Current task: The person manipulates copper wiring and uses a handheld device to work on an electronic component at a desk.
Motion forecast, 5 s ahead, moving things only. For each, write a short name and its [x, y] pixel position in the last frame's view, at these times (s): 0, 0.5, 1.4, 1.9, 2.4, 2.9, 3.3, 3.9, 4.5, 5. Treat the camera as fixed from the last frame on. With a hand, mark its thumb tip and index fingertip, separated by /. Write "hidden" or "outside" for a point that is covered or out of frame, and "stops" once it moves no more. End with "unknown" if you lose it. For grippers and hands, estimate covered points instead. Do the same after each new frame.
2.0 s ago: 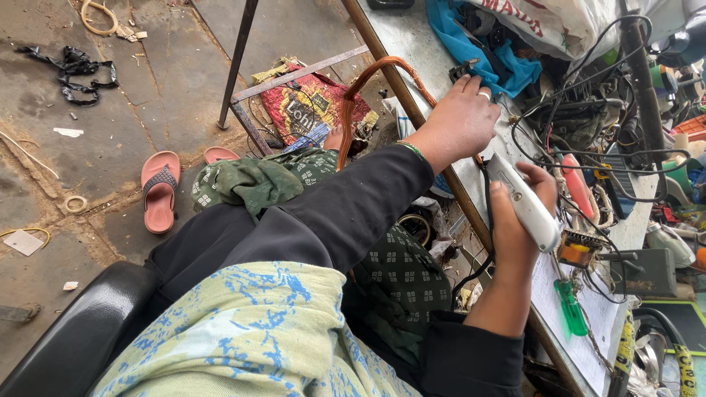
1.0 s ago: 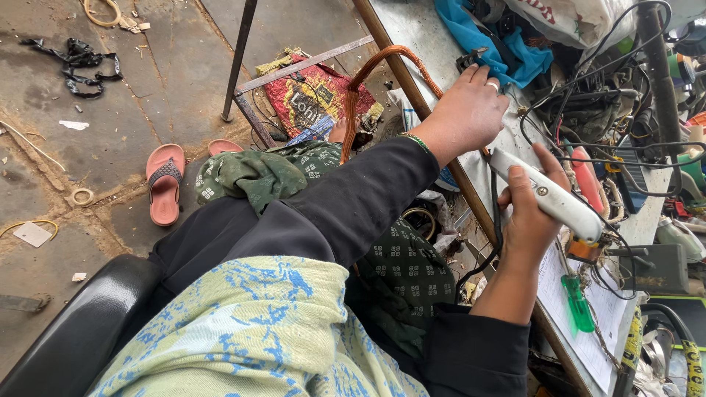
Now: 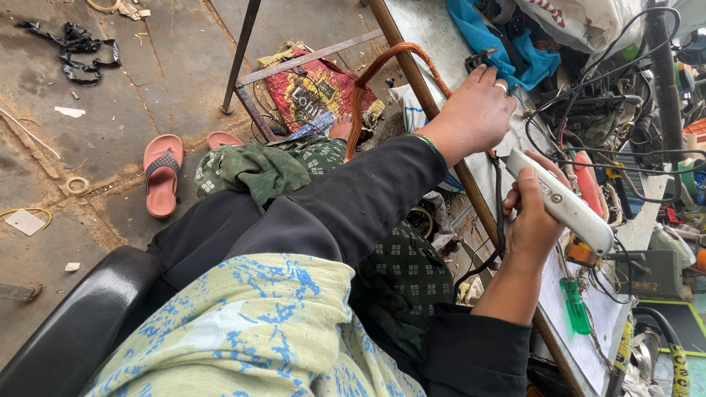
silver utility knife: [558, 201] [551, 192] [551, 196] [554, 219] [555, 239] [550, 202] [554, 204] [545, 212] [548, 215] [549, 221]
left hand: [502, 116]/[500, 103] [515, 131]/[502, 101] [504, 120]/[504, 83] [506, 118]/[506, 79] [507, 120]/[505, 80] stops
right hand: [523, 169]/[530, 155] [508, 168]/[511, 150] [507, 174]/[505, 155] [513, 191]/[511, 170] [516, 204]/[516, 186] [511, 173]/[512, 155] [511, 172]/[513, 158] [508, 181]/[511, 163] [512, 184]/[518, 166] [514, 185]/[521, 168]

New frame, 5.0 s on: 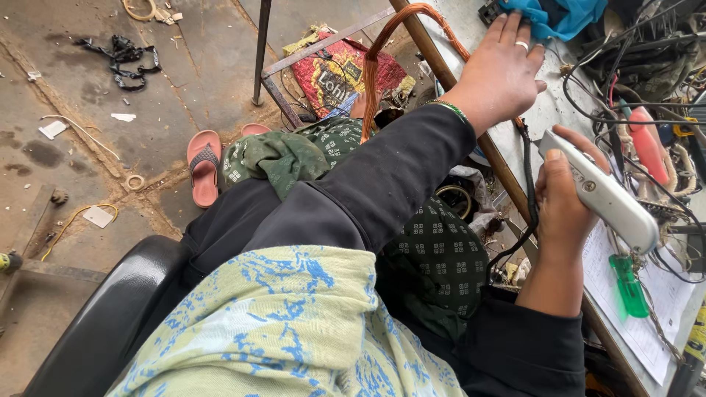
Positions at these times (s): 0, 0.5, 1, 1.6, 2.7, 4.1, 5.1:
silver utility knife: [599, 191] [600, 187] [599, 182] [597, 183] [595, 188] [591, 194] [570, 195]
right hand: [554, 153]/[562, 133] [553, 153]/[555, 132] [549, 149]/[554, 128] [546, 153]/[553, 134] [547, 153]/[552, 134] [545, 161]/[548, 140] [529, 165]/[538, 138]

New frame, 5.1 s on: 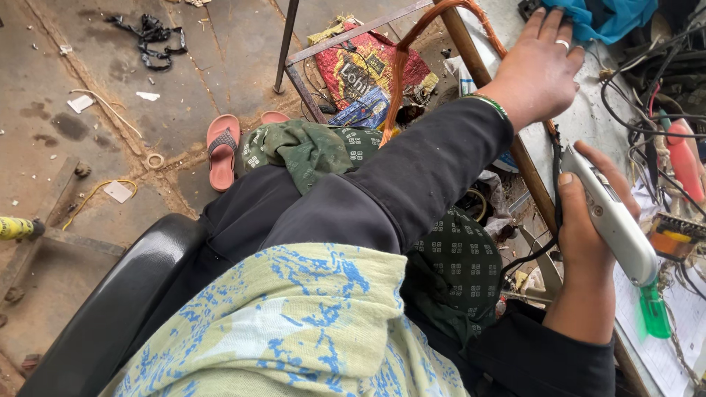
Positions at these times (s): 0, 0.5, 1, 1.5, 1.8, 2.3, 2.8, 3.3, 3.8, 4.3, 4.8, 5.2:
silver utility knife: [609, 214] [612, 220] [616, 217] [625, 212] [620, 223] [625, 214] [619, 226] [656, 246] [654, 243] [587, 189] [611, 181] [611, 181]
copper wire bundle partly wrapped in black tape: [472, 7] [479, 8] [491, 24] [491, 21] [484, 22] [494, 28] [492, 32] [486, 30] [459, 70] [388, 174] [409, 205] [528, 296]
left hand: [575, 83]/[573, 43] [577, 81]/[577, 41] [583, 83]/[575, 41] [583, 80]/[574, 43] [577, 80]/[575, 42] [584, 81]/[575, 43] [582, 85]/[580, 47] [586, 153]/[569, 124] [598, 173]/[553, 160] [552, 261]/[525, 234] [617, 335]/[616, 305] outside
right hand: [566, 179]/[578, 152] [568, 184]/[583, 160] [570, 177]/[585, 156] [577, 172]/[594, 149] [574, 181]/[585, 160] [579, 174]/[595, 151] [573, 183]/[583, 163] [627, 199]/[631, 173] [629, 203]/[658, 181] [628, 205]/[655, 166] [500, 339]/[514, 321] outside/[601, 384]

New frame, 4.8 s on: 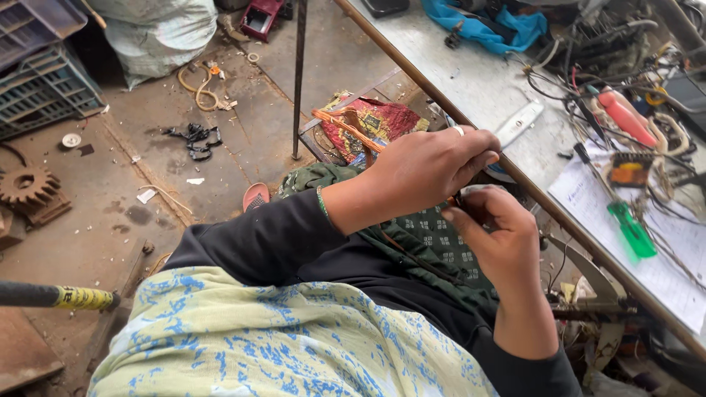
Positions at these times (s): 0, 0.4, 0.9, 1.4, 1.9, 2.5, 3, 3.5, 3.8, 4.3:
copper wire bundle partly wrapped in black tape: [353, 131] [409, 132] [493, 141] [508, 132] [478, 137] [472, 146] [485, 140] [424, 133] [388, 154] [381, 150]
left hand: [492, 159]/[491, 147] [568, 249]/[528, 229] [583, 260]/[571, 234] [552, 234]/[560, 226] [538, 227]/[544, 225] [526, 251]/[535, 258] [530, 245]/[528, 257] [506, 256]/[525, 224] [481, 235]/[490, 179] [466, 236]/[488, 179]
right hand: [449, 213]/[458, 202] [546, 235]/[531, 222] [581, 244]/[554, 245] [582, 242]/[553, 240] [563, 241]/[568, 236] [542, 246]/[553, 250] [568, 243]/[552, 248] [525, 242]/[509, 241] [498, 242]/[495, 204] [479, 254]/[474, 222]

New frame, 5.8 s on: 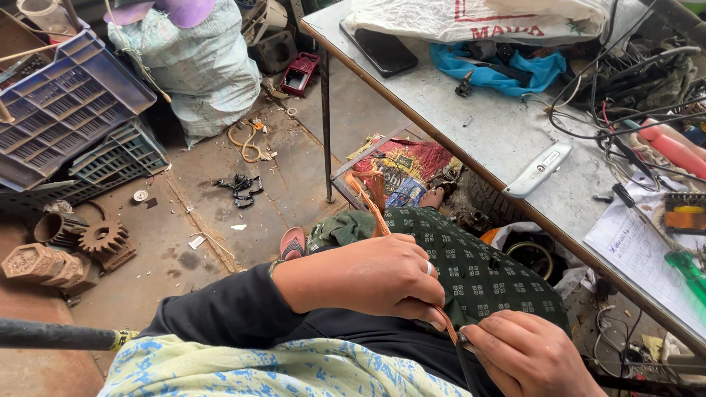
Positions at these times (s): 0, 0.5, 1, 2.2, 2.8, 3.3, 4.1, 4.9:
copper wire bundle partly wrapped in black tape: [377, 217] [367, 221] [371, 226] [336, 229] [331, 236] [330, 235] [326, 249] [373, 238]
left hand: [435, 335]/[423, 311] [431, 330]/[416, 307] [438, 344]/[428, 322] [413, 354]/[402, 329] [383, 343]/[390, 339] [432, 301]/[413, 290] [443, 302]/[415, 311] [482, 361]/[514, 346]
right hand: [480, 352]/[470, 332] [478, 354]/[466, 327] [455, 373]/[459, 318] [469, 394]/[482, 374] outside/[499, 394] [622, 371]/[613, 338] [498, 316]/[483, 277] [543, 375]/[512, 383]

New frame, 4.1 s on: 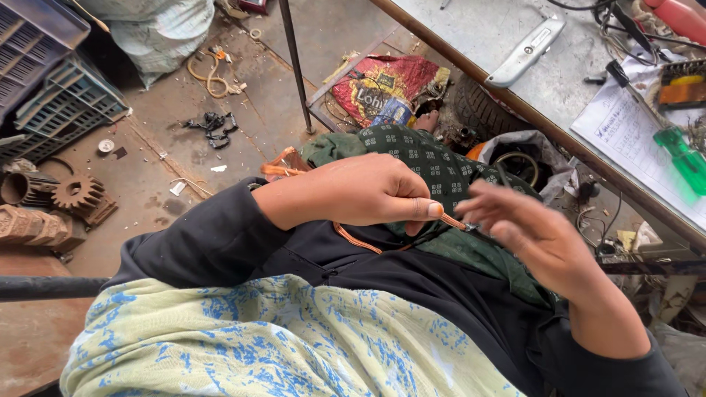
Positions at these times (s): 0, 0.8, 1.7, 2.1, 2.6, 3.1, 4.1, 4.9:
copper wire bundle partly wrapped in black tape: [300, 172] [353, 154] [372, 165] [341, 188] [291, 202] [321, 140] [485, 87] [431, 92]
left hand: [436, 216]/[406, 230] [481, 270]/[517, 250] [461, 295]/[460, 272] [424, 328]/[418, 314] [395, 339]/[399, 322] [475, 238]/[458, 220] [551, 200]/[556, 172] [492, 161]/[500, 155]
right hand: [495, 226]/[479, 187] [544, 278]/[510, 289] [492, 334]/[495, 313] [512, 376]/[507, 355] outside/[530, 396] [544, 303]/[548, 258] [609, 195]/[593, 198] [535, 179]/[527, 177]

